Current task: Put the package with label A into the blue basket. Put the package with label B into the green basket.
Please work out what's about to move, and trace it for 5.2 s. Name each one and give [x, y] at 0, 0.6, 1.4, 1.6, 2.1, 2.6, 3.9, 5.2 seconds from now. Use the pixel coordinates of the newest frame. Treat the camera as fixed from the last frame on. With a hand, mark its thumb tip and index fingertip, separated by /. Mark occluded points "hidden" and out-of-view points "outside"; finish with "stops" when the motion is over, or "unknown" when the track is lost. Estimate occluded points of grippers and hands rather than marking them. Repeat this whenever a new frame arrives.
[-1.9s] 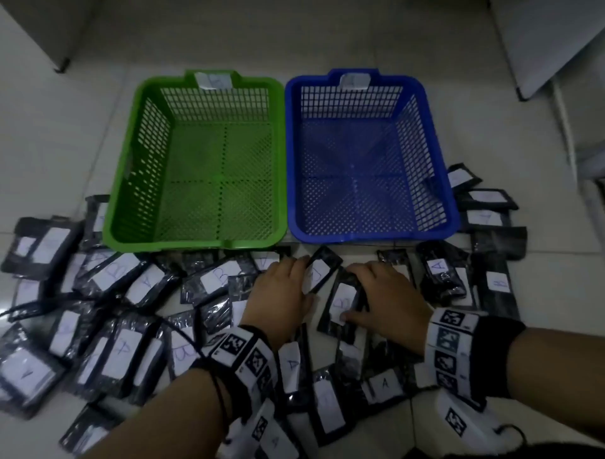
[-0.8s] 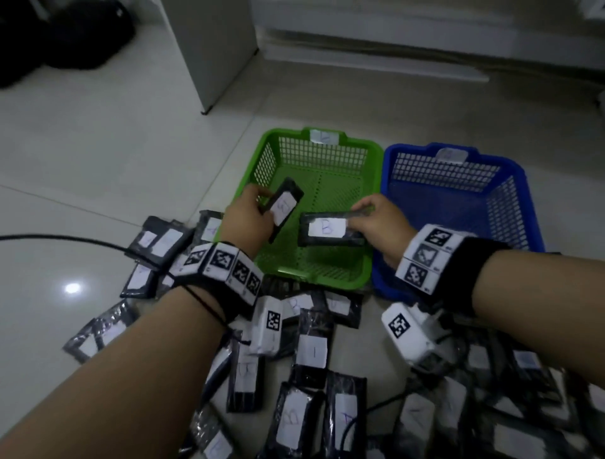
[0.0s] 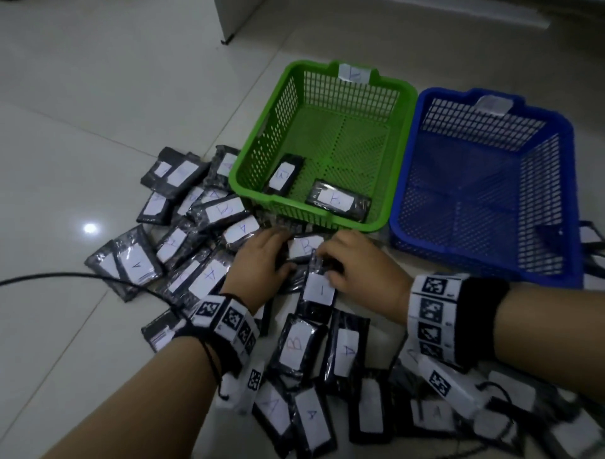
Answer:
black package labeled B: [307, 246] [303, 251] [338, 180] [352, 196] [339, 193] stops
black package labeled A: [320, 289] [321, 288] [445, 226] [435, 234] [439, 236] [439, 236] hidden hidden
black package with white label: [295, 279] [295, 279] [295, 279] [295, 279] [325, 283] [311, 291] [370, 194] hidden
black package labeled A: [351, 247] [351, 247] [351, 247] [351, 247] [341, 247] [337, 254] [437, 232] [442, 237]
black package labeled A: [346, 352] [346, 352] [346, 352] [346, 352] [346, 352] [346, 352] [346, 352] [348, 297]
black package labeled A: [416, 358] [416, 358] [416, 358] [416, 358] [416, 358] [416, 358] [416, 358] [409, 291]
left hand: [288, 263]/[288, 238] [288, 256]/[287, 245] [325, 178]/[336, 173] [329, 189]/[338, 188] [309, 279]/[309, 262] [305, 295]/[302, 279] [338, 210]/[342, 188] [351, 275]/[353, 272]
right hand: [326, 271]/[316, 251] [324, 278]/[322, 254] [465, 219]/[468, 207] [458, 232]/[451, 224] [367, 270]/[353, 255] [355, 270]/[348, 240] [460, 236]/[450, 220] [420, 294]/[414, 280]

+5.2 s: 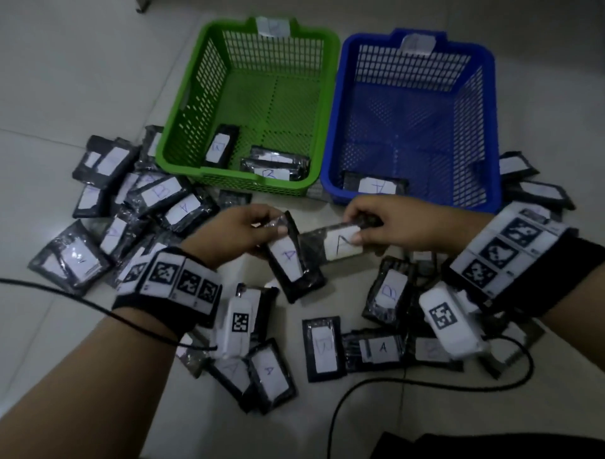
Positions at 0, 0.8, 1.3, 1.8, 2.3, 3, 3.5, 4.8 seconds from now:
black package labeled A: [288, 257] [370, 157] [387, 172] stops
black package labeled A: [338, 241] [418, 187] [429, 192] stops
black package labeled B: [390, 290] [390, 290] [390, 290] [394, 288] [367, 243] [205, 134] [219, 151] [219, 151]
black package labeled B: [447, 319] [447, 319] [447, 319] [441, 320] [436, 248] [263, 151] [257, 170] hidden
black package labeled B: [202, 286] [202, 286] [202, 286] [202, 286] [202, 286] [202, 286] [202, 286] [203, 127]
black package labeled red B: [251, 311] [251, 311] [251, 311] [251, 311] [251, 311] [251, 311] [251, 311] [265, 152]
left hand: [286, 236]/[288, 233] [356, 142]/[349, 121] [403, 208]/[402, 202] [404, 322]/[382, 269] [369, 244]/[366, 229] [194, 137]/[183, 118] [173, 233]/[175, 219] [184, 135]/[182, 124]
right hand: [348, 243]/[344, 230] [440, 175]/[436, 169] [471, 227]/[456, 221] [442, 335]/[439, 292] [427, 243]/[429, 231] [277, 149]/[270, 130] [251, 228]/[234, 228] [268, 145]/[271, 138]

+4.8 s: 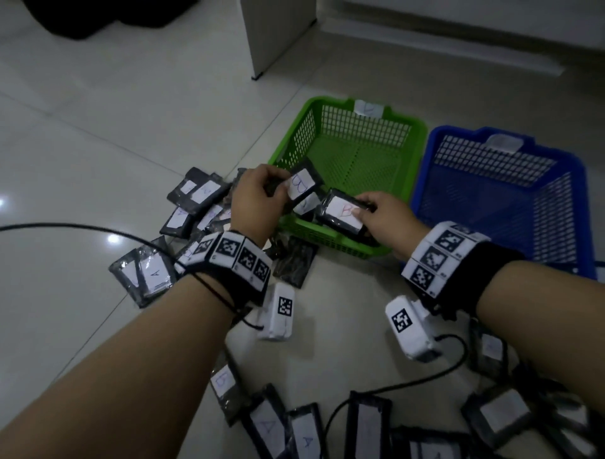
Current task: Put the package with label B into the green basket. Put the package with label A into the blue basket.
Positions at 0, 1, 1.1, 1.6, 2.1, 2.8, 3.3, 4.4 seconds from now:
black package labeled B: [302, 183] [293, 199] [293, 199] [293, 199] [293, 199] hidden hidden hidden
black package labeled B: [242, 227] [242, 227] [244, 229] [239, 229] [270, 180] [295, 197] stops
black package labeled B: [296, 262] [296, 262] [290, 266] [294, 256] [334, 213] [328, 215] [340, 217] [340, 217]
black package labeled A: hidden hidden hidden hidden hidden hidden [192, 256] [314, 181]
black package labeled A: [256, 247] [256, 247] [256, 247] [256, 247] [256, 247] [256, 247] [242, 250] [385, 227]
left hand: [284, 186]/[285, 178] [242, 240]/[237, 210] [239, 253]/[236, 214] [225, 251]/[236, 211] [258, 201]/[259, 166] [257, 208]/[265, 190] [188, 272]/[184, 237] [302, 186]/[299, 180]
right hand: [352, 208]/[353, 201] [268, 275]/[291, 238] [266, 282]/[292, 240] [297, 253]/[296, 249] [342, 210]/[351, 189] [319, 214]/[321, 198] [251, 262]/[241, 229] [363, 223]/[378, 221]

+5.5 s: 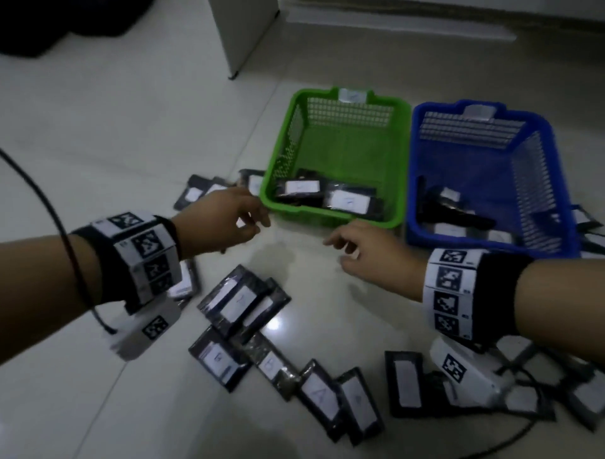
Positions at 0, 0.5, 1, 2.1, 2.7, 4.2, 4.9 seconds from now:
black package labeled A: [238, 303] [240, 302] [223, 250] [335, 161] [450, 182] [403, 192] hidden
black package with white label: [262, 310] [259, 314] [273, 269] [358, 184] [361, 178] stops
black package labeled A: [220, 293] [220, 293] [220, 293] hidden hidden [226, 287] [371, 181]
black package labeled A: hidden [125, 276] [125, 276] hidden hidden [163, 275] [314, 139]
left hand: [254, 230]/[267, 227] [238, 321]/[236, 283] [221, 255]/[219, 259] [316, 177]/[321, 168] [445, 195]/[439, 179] [179, 282]/[163, 254] [296, 155]/[294, 138]
right hand: [340, 261]/[324, 245] [261, 317]/[253, 271] [271, 281]/[280, 271] [376, 190]/[378, 172] [461, 252]/[460, 245] [234, 291]/[239, 277] [365, 189]/[372, 179]

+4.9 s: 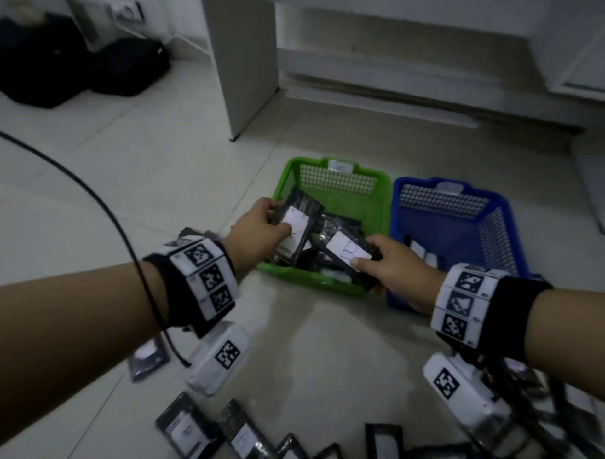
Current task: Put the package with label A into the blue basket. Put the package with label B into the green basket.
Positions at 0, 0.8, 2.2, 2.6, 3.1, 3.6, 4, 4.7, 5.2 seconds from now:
black package labeled A: [348, 252] [430, 248] [405, 271] [405, 271] hidden hidden hidden hidden hidden
black package labeled B: [201, 251] [201, 251] [201, 251] [199, 263] [237, 224] [339, 244] [344, 251] [336, 251] [336, 251]
black package labeled A: [227, 274] [227, 274] [228, 272] [237, 299] [279, 261] [402, 251] [409, 261] stops
left hand: [281, 226]/[280, 210] [387, 264]/[387, 255] [192, 266]/[179, 251] [183, 268]/[183, 268] [214, 227]/[219, 229] [326, 245]/[317, 240] [326, 260]/[320, 248] [155, 314]/[145, 293] [151, 348]/[121, 325]
right hand: [343, 259]/[349, 249] [441, 267]/[434, 256] [212, 297]/[215, 292] [230, 323]/[225, 308] [278, 277]/[273, 268] [402, 257]/[414, 243] [408, 273]/[422, 256] [217, 290]/[209, 271] [191, 300]/[208, 256]

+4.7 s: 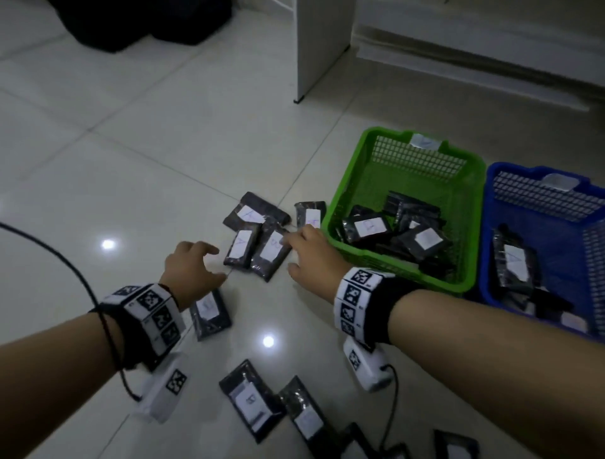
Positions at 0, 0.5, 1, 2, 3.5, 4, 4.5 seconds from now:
black package labeled B: [209, 310] [206, 307] [231, 295] [377, 232] [367, 228] stops
black package labeled B: [271, 249] [267, 253] [278, 270] [422, 234] [429, 238] stops
black package labeled A: [241, 244] [241, 244] [241, 244] hidden [239, 250] [267, 228] [459, 207]
black package labeled A: [311, 216] [311, 216] [311, 216] hidden [299, 227] [302, 258] [529, 237]
left hand: [224, 278]/[214, 254] [217, 310]/[187, 283] [220, 271]/[220, 269] [355, 224]/[353, 212] [240, 257]/[227, 248] [261, 232]/[258, 223] [435, 212]/[431, 196]
right hand: [291, 264]/[283, 241] [256, 268]/[276, 224] [286, 265]/[283, 240] [439, 247]/[439, 231] [297, 252]/[302, 228] [295, 290]/[308, 239] [519, 252]/[538, 221]

